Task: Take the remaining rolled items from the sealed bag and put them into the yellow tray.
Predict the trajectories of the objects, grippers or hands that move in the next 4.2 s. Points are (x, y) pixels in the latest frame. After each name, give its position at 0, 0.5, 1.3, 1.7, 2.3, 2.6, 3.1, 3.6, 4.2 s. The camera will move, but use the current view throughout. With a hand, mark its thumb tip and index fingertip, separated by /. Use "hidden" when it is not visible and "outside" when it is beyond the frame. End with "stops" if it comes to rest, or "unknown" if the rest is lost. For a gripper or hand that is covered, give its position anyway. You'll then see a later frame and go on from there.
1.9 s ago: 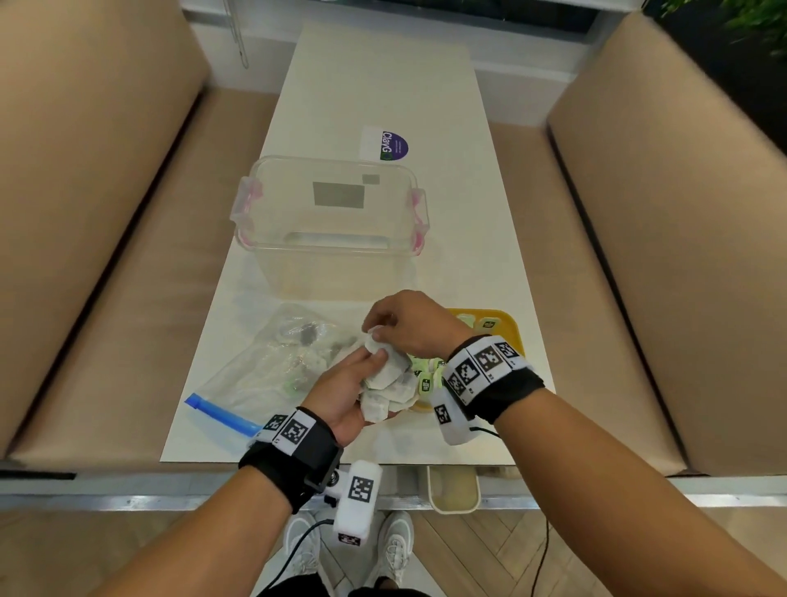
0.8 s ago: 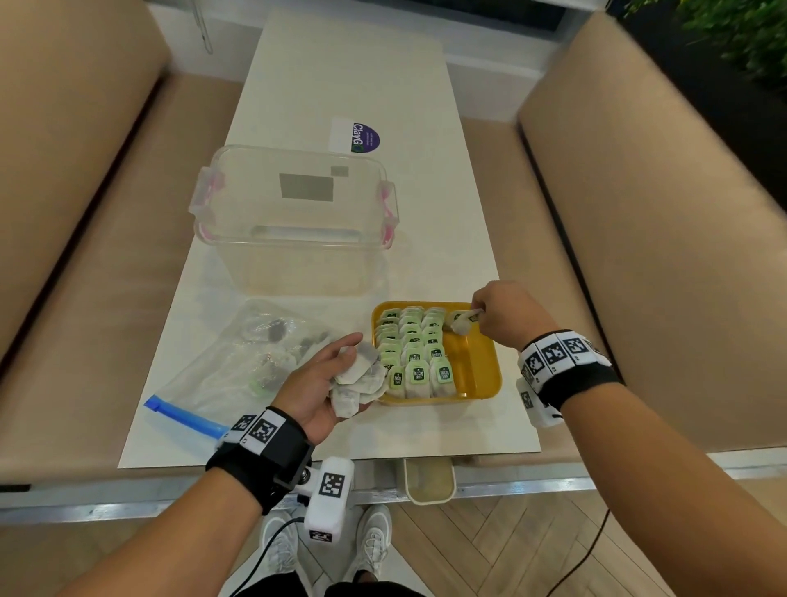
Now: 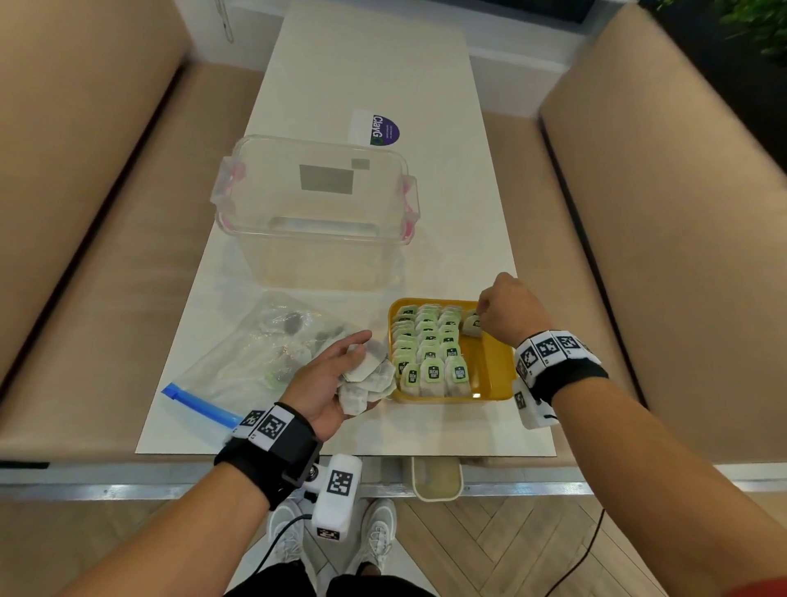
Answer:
tea bag with green tag: hidden hidden hidden (405, 311) (478, 329) (474, 331) (471, 331) (471, 340) (471, 352)
left hand: (362, 349)/(369, 334) (366, 350)/(373, 336) (353, 335)/(380, 341) (347, 331)/(373, 331) (348, 334)/(372, 332) (348, 335)/(371, 333) (350, 335)/(372, 333) (355, 331)/(378, 331) (358, 333)/(381, 331)
right hand: (484, 310)/(480, 315) (487, 310)/(479, 314) (361, 354)/(362, 354) (416, 291)/(409, 290) (499, 325)/(486, 330) (490, 317)/(483, 324) (483, 317)/(476, 320) (408, 364)/(390, 354) (460, 290)/(452, 285)

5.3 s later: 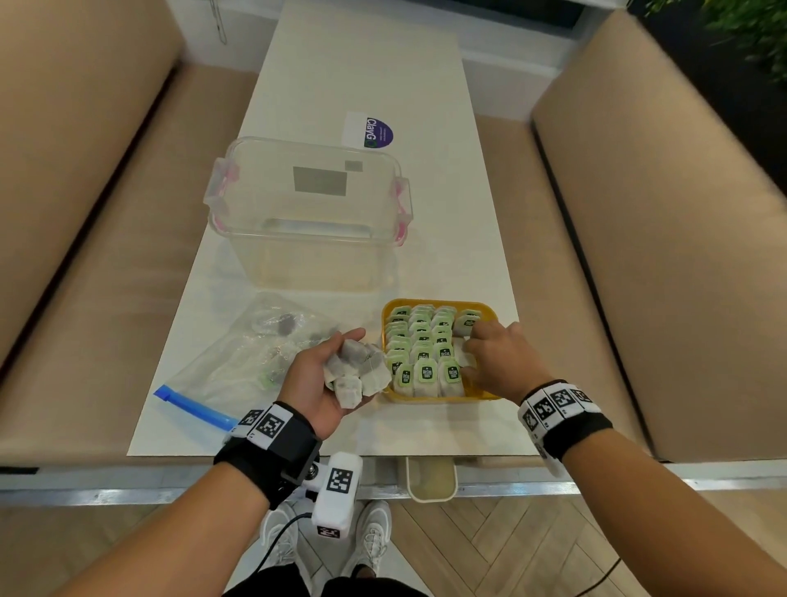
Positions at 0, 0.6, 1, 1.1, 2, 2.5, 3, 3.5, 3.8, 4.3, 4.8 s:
tea bag with green tag: hidden hidden hidden hidden hidden hidden hidden hidden (388, 376) (475, 323) (467, 340)
left hand: (342, 335)/(362, 333) (342, 334)/(362, 331) (342, 335)/(365, 332) (343, 335)/(364, 332) (339, 333)/(361, 330) (342, 333)/(363, 331) (343, 335)/(365, 333) (352, 331)/(376, 331) (352, 330)/(375, 327) (355, 334)/(379, 332) (349, 336)/(373, 336)
right hand: (470, 378)/(477, 366) (466, 345)/(465, 335) (490, 339)/(483, 338) (489, 339)/(481, 338) (466, 332)/(465, 328) (480, 326)/(478, 315) (476, 329)/(475, 323) (399, 370)/(399, 347) (388, 402)/(377, 366) (489, 324)/(475, 319) (484, 343)/(470, 341)

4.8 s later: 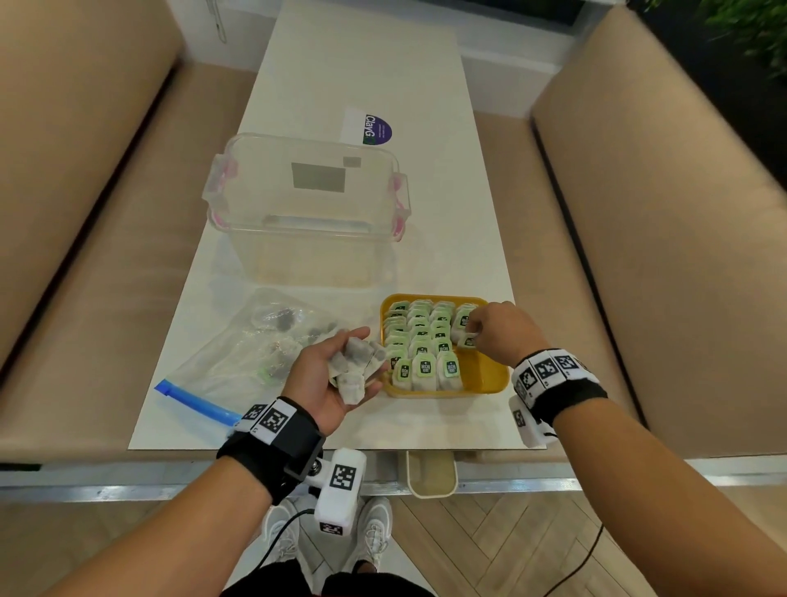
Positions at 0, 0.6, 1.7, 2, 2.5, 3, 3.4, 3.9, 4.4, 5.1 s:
bunch of white tea bags: (357, 367) (357, 366) (362, 359) (364, 360) (359, 361) (359, 361) (372, 365) stops
tea bag with green tag: hidden hidden (374, 352) (459, 333) (473, 340) (465, 342) (465, 344) (468, 342) (463, 336) (465, 336)
left hand: (348, 331)/(371, 330) (349, 331)/(372, 330) (351, 332)/(377, 332) (355, 333)/(377, 331) (351, 334)/(372, 332) (351, 332)/(374, 331) (364, 336)/(388, 335) (370, 339)/(392, 338) stops
right hand: (482, 337)/(468, 336) (463, 333)/(472, 325) (388, 348)/(384, 344) (466, 318)/(459, 321) (485, 333)/(478, 333) (485, 328)/(472, 330) (480, 323)/(482, 315) (478, 358)/(477, 362) (471, 345)/(467, 351) (468, 340)/(467, 330)

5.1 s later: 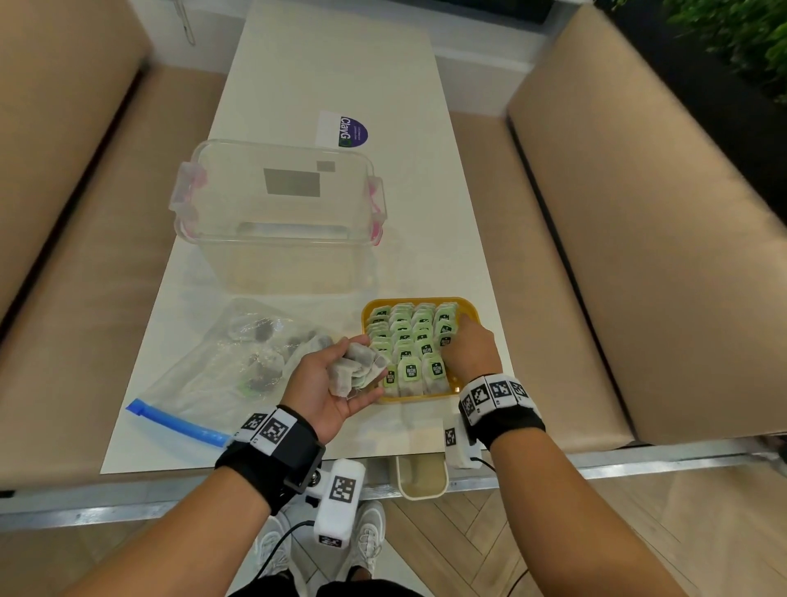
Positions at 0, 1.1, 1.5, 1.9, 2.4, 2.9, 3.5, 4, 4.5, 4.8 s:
bunch of white tea bags: (357, 369) (342, 370) (320, 371) (332, 368) (346, 364) (352, 368) stops
tea bag with green tag: hidden hidden hidden hidden (426, 342) (450, 355) (447, 355) (460, 351) (446, 356) (447, 357)
left hand: (350, 342)/(372, 340) (331, 342)/(353, 341) (315, 340)/(337, 337) (298, 337)/(334, 336) (339, 343)/(353, 337) (345, 348)/(360, 343) stops
right hand: (450, 342)/(449, 332) (450, 347)/(450, 332) (345, 381)/(327, 356) (319, 386)/(302, 380) (432, 335)/(429, 334) (462, 353)/(449, 346) (458, 349)/(441, 348) (477, 343)/(459, 340) (461, 345)/(440, 345) (460, 347)/(439, 340)

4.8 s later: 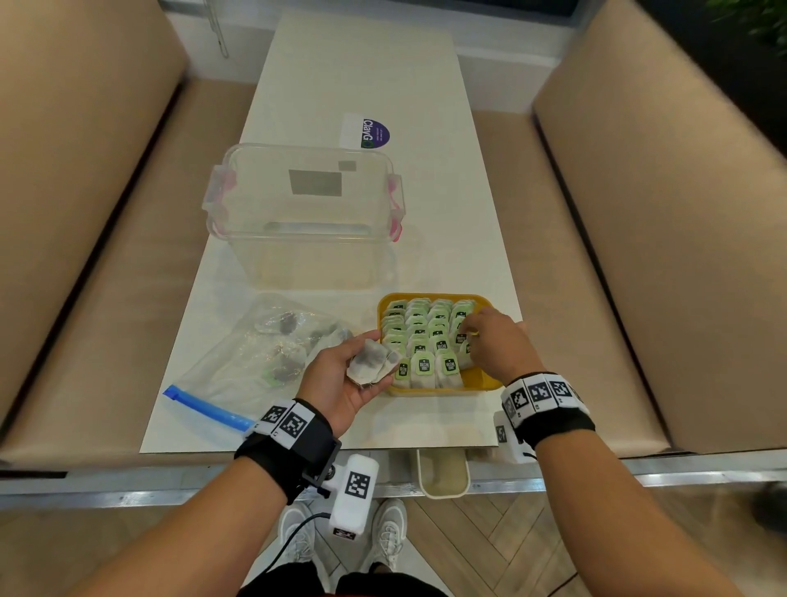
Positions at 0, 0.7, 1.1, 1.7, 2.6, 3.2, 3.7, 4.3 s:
left hand: (364, 342)/(380, 338) (349, 331)/(383, 330) (345, 328)/(374, 329) (357, 333)/(377, 330) (360, 333)/(378, 330) (359, 333)/(377, 330) (361, 333)/(377, 330) (360, 330)/(380, 321)
right hand: (479, 342)/(458, 335) (370, 379)/(368, 363) (371, 343)/(361, 341) (488, 346)/(469, 338) (476, 352)/(474, 348) (473, 368)/(475, 345) (470, 364)/(472, 343) (375, 371)/(373, 368)

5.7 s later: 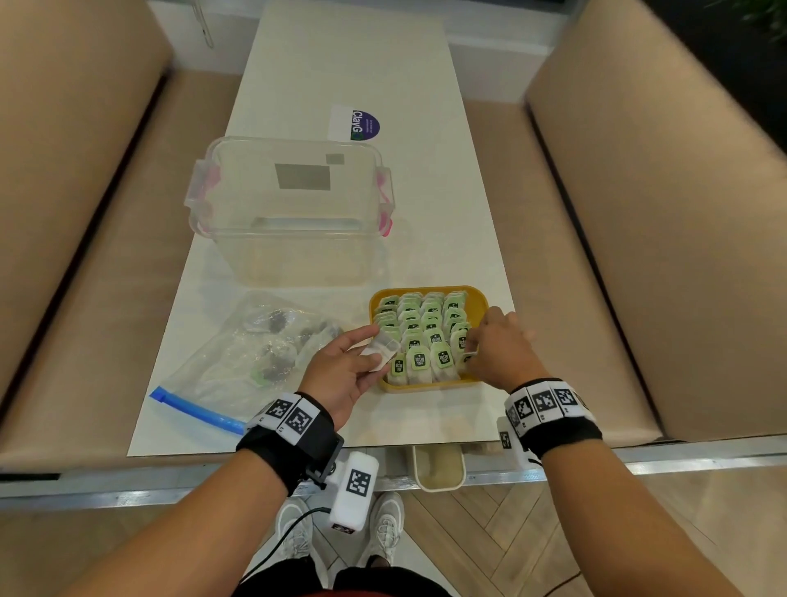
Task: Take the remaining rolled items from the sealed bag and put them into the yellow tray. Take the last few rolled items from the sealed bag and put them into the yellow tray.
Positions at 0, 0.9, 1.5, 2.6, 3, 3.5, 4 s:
tea bag with green tag: (381, 350) (381, 348) (380, 348) (390, 355) (466, 355) (458, 355) (456, 347)
left hand: (380, 361)/(380, 330) (378, 360)/(379, 330) (377, 360)/(379, 330) (382, 354)/(395, 333) (369, 343)/(382, 336) (369, 342)/(382, 336) (356, 345)/(369, 337)
right hand: (471, 361)/(467, 355) (469, 374)/(479, 337) (474, 362)/(475, 329) (403, 366)/(393, 358) (481, 350)/(469, 347) (474, 362)/(470, 363) (463, 345)/(455, 321)

